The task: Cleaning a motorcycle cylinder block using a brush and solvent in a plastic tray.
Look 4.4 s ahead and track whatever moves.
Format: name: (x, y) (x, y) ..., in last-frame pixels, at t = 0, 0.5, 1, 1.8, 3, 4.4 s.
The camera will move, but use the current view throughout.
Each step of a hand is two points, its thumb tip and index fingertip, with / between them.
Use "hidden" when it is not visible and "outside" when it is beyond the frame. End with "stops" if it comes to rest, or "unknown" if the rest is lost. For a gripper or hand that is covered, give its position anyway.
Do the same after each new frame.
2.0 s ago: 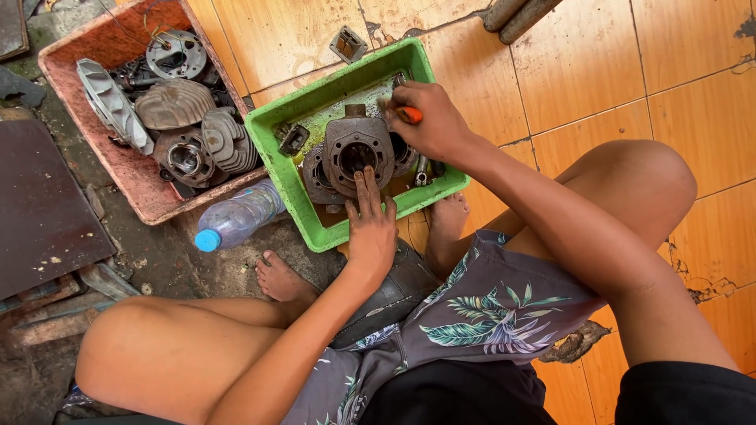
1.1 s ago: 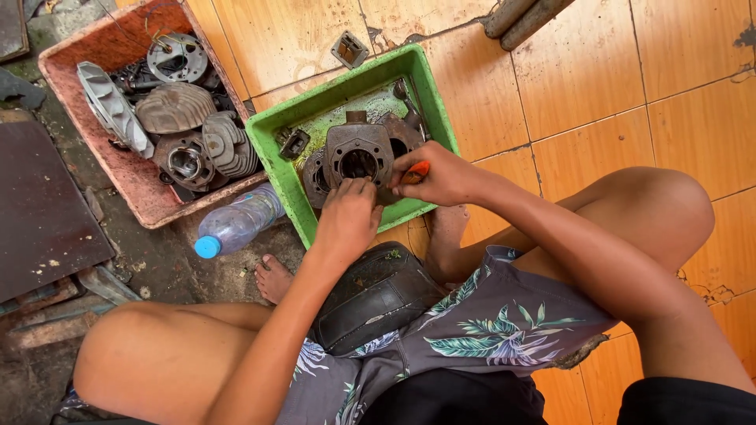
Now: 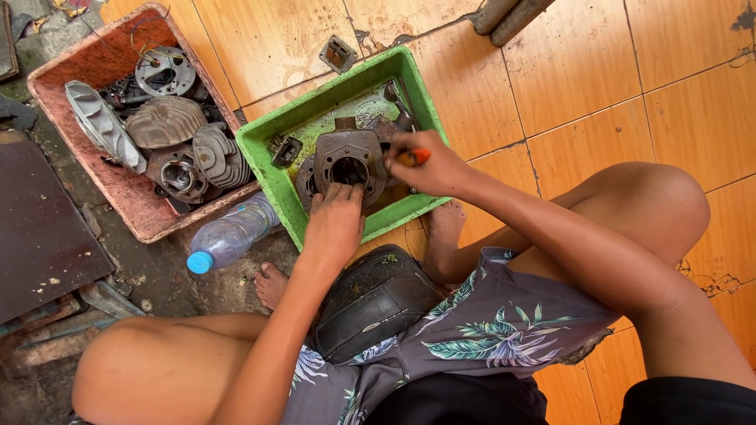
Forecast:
orange-handled paintbrush: (406, 157) (403, 193) (407, 132) (415, 137) (417, 136) (403, 137)
left hand: (359, 220)/(358, 189) (355, 216)/(357, 183) (359, 217)/(358, 183) (373, 176)/(362, 169) (327, 165)/(343, 182) (303, 163)/(316, 182)
right hand: (393, 167)/(390, 164) (395, 207)/(383, 200) (397, 140)/(391, 135) (400, 139)/(402, 133) (397, 128)/(397, 137) (369, 149)/(386, 146)

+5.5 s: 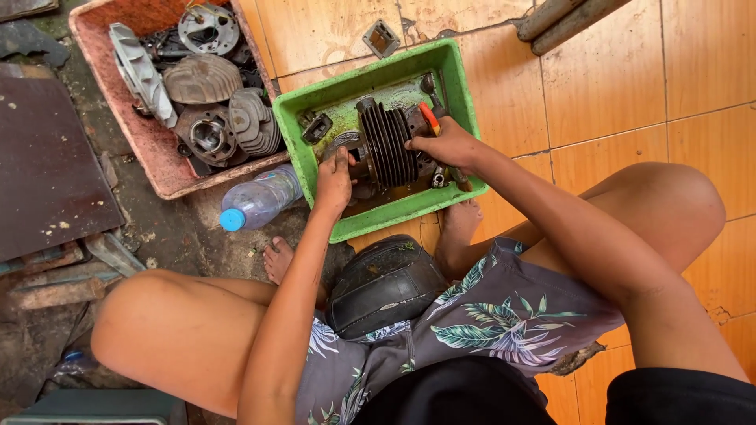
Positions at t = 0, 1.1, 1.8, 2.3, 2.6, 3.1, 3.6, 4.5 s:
finned metal cylinder block: (383, 146) (384, 153) (377, 155) (375, 155) (378, 158) (371, 157) (374, 152) (378, 149)
orange-handled paintbrush: (439, 135) (404, 129) (398, 146) (392, 149) (393, 148) (395, 158) (397, 171) (407, 165)
left hand: (339, 149)/(355, 164) (339, 156)/(352, 170) (345, 159)/(353, 175) (341, 157)/(351, 171) (342, 156)/(350, 172) (350, 153)/(350, 168) (351, 150)/(356, 165) (351, 152)/(336, 148)
right hand: (414, 144)/(417, 144) (376, 136)/(381, 129) (386, 163)/(380, 162) (385, 159)/(381, 157) (391, 155)/(378, 144) (389, 158)/(391, 150) (393, 173)/(387, 163) (395, 183)/(390, 176)

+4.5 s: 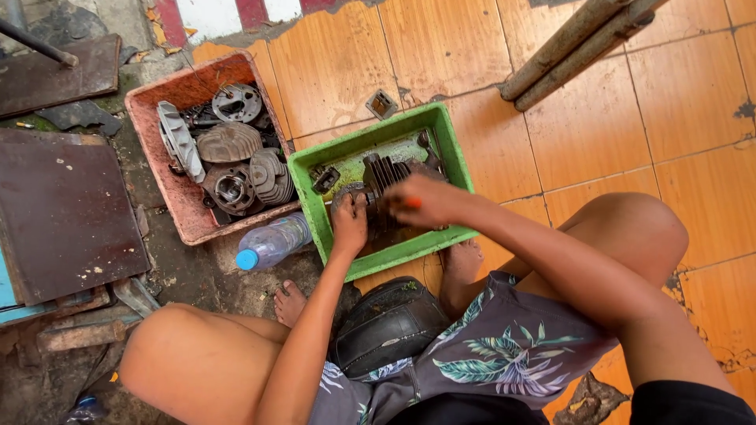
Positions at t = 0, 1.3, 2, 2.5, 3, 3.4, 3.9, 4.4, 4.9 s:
finned metal cylinder block: (379, 189) (390, 192) (393, 192) (384, 193) (398, 201) stops
orange-handled paintbrush: (405, 202) (397, 137) (403, 138) (402, 168) (419, 134) (394, 186) (364, 209) (394, 114) (455, 84)
clear plastic bottle with blue cap: (275, 240) (275, 240) (275, 240) (275, 240) (275, 240) (275, 232) (239, 244) (365, 160) (407, 107)
left hand: (357, 195)/(344, 193) (360, 194)/(354, 191) (355, 194)/(346, 190) (356, 191)/(359, 206) (360, 216)/(342, 214) (305, 215)/(242, 230) (290, 211)/(200, 220) (410, 230)/(344, 184) (378, 193)/(351, 139)
right hand: (396, 218)/(391, 212) (385, 151)/(378, 146) (390, 150)/(389, 149) (397, 196)/(393, 193) (400, 143)/(401, 140) (379, 200)/(391, 208) (338, 212)/(338, 239) (368, 114)/(348, 129) (406, 113)/(430, 58)

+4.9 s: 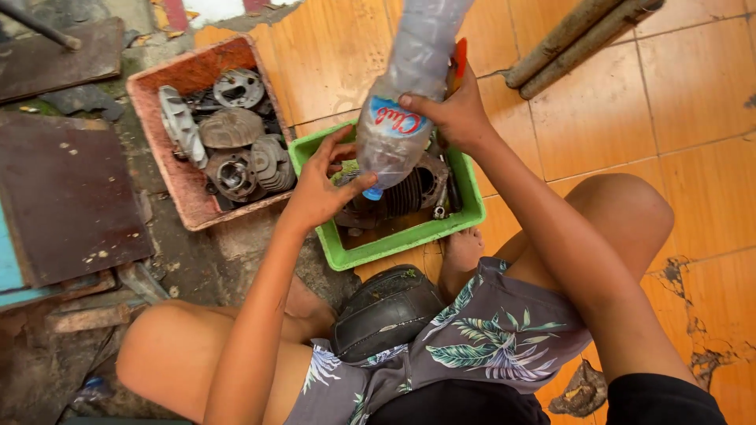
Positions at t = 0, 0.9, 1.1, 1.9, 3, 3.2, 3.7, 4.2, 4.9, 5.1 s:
orange-handled paintbrush: (456, 73) (417, 100) (423, 117) (400, 110) (378, 120) (375, 109) (386, 88) (441, 95) (412, 106) (402, 123)
clear plastic bottle with blue cap: (405, 94) (368, 93) (373, 91) (353, 98) (328, 108) (332, 121) (328, 128) (258, 200) (264, 220) (271, 224)
left hand: (375, 182)/(350, 127) (391, 179)/(380, 139) (392, 174)/(381, 130) (377, 168)/(364, 131) (342, 183)/(334, 137) (352, 193)/(343, 157) (346, 155)/(339, 140) (247, 212)/(257, 216) (240, 218)/(258, 224) (224, 220)/(266, 231)
right hand: (406, 102)/(433, 46) (386, 139)/(382, 77) (392, 143)/(393, 77) (375, 137)/(377, 53) (339, 152)/(345, 93) (344, 147)/(346, 92) (347, 121)/(360, 67) (419, 66)/(406, 72) (395, 82)/(387, 114) (376, 109)/(380, 132)

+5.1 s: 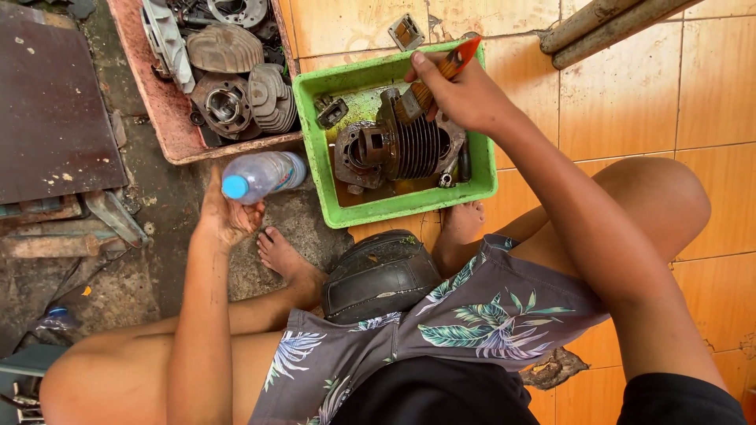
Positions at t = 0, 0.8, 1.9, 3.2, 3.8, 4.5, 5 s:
finned metal cylinder block: (405, 138) (393, 140) (405, 127) (416, 144) (420, 145) (418, 144) (411, 148)
orange-handled paintbrush: (439, 78) (409, 113) (402, 166) (420, 93) (404, 105) (404, 91) (394, 133)
left hand: (213, 165)/(260, 182) (370, 176)/(370, 147) (371, 152)/(378, 145) (375, 152)/(371, 142) (371, 149)/(375, 142) (373, 152)/(377, 145) (351, 142)/(374, 145)
right hand: (415, 56)/(410, 85) (400, 118)/(401, 118) (393, 179)/(403, 176) (406, 101)/(409, 109) (393, 117)/(400, 131) (394, 93)/(402, 95) (387, 136)/(400, 134)

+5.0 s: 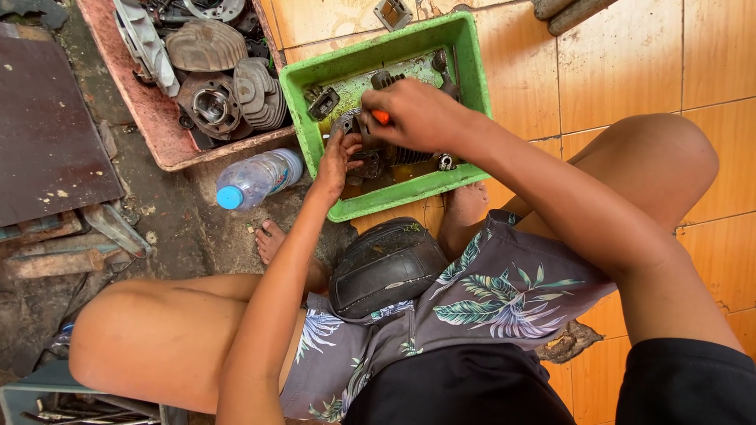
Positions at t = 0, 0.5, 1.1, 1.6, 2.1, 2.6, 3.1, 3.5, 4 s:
finned metal cylinder block: (395, 132) (399, 121) (398, 118) (397, 120) (399, 113) (394, 120) (395, 123) stops
orange-handled paintbrush: (377, 118) (381, 190) (378, 179) (380, 172) (389, 139) (413, 84) (432, 48) (429, 122) (443, 131)
left hand: (336, 132)/(361, 133) (330, 126)/(363, 139) (332, 117)/(360, 133) (335, 117)/(360, 133) (345, 120)/(351, 121) (365, 134)/(354, 128) (368, 133)/(346, 121) (364, 137)/(366, 135) (366, 144)/(369, 139)
right hand: (370, 122)/(383, 119) (393, 207)/(387, 201) (393, 203)/(386, 200) (387, 192)/(385, 184) (395, 160)/(391, 152) (389, 90)/(384, 89) (424, 48)/(428, 43) (407, 107)/(418, 122) (417, 134)/(429, 131)

